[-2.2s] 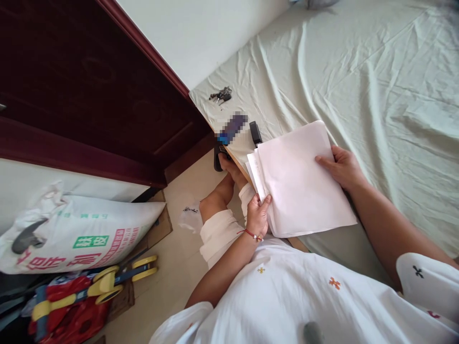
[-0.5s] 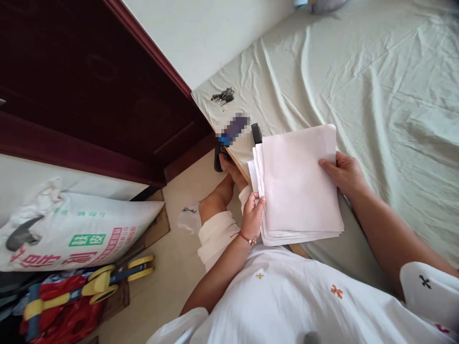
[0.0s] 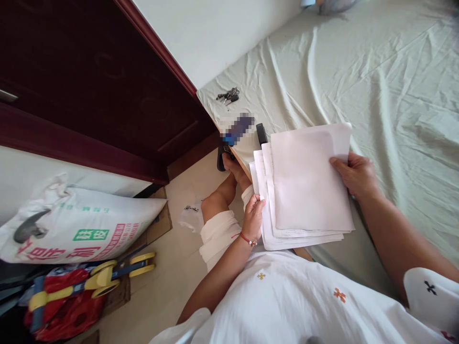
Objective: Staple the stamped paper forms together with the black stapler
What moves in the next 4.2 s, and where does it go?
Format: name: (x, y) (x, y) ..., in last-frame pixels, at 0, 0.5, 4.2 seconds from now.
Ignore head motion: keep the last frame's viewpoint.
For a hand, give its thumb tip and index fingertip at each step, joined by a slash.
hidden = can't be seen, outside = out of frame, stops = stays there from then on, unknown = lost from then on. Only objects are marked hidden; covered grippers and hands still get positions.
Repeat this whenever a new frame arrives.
stack of stamped paper forms: (305, 186) (315, 184) (302, 191)
left hand: (265, 200)/(261, 205) (262, 204)/(260, 209) (268, 200)/(272, 202)
right hand: (330, 161)/(329, 162) (352, 150)/(353, 147) (323, 163)/(328, 164)

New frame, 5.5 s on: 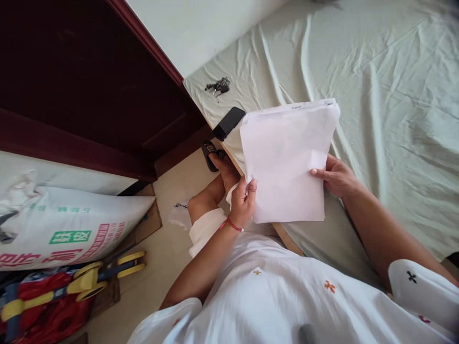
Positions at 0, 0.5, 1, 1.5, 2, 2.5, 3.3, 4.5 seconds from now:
stack of stamped paper forms: (287, 162) (311, 106) (315, 150) (297, 158) (281, 173) (285, 166) (294, 134) (300, 151)
left hand: (258, 181)/(258, 174) (256, 141)/(252, 126) (264, 151)/(264, 162) (263, 157)/(269, 154) (246, 135)/(250, 124) (250, 139)/(253, 132) (248, 135)/(252, 138) (246, 147)/(255, 148)
right hand: (310, 171)/(306, 158) (330, 131)/(338, 129) (314, 130)/(313, 139) (314, 158)/(312, 157) (301, 164)/(302, 173) (307, 151)/(308, 159) (339, 154)/(339, 147) (324, 166)/(334, 163)

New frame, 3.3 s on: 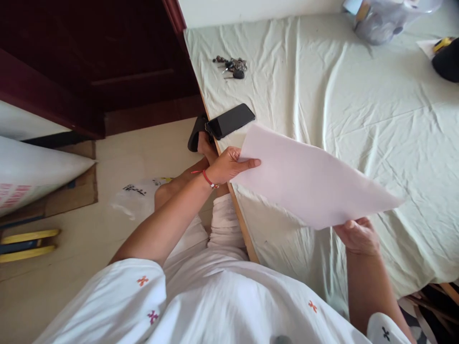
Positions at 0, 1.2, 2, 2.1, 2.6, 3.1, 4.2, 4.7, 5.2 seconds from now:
stack of stamped paper forms: (308, 180) (304, 195) (297, 212) (292, 213) (284, 217) (288, 216) (290, 213) (290, 205) hidden
left hand: (261, 162)/(261, 162) (252, 172)/(259, 172) (280, 190)/(279, 186) (280, 194)/(278, 190) (269, 187)/(274, 160) (273, 178)/(273, 176) (256, 165)/(254, 172) (252, 154)/(255, 157) (253, 152)/(267, 153)
right hand: (343, 219)/(339, 204) (319, 216)/(324, 210) (341, 228)/(324, 213) (320, 215)/(313, 211) (305, 211)/(302, 209) (310, 204)/(306, 212) (311, 184)/(309, 189) (310, 178)/(308, 182) unknown

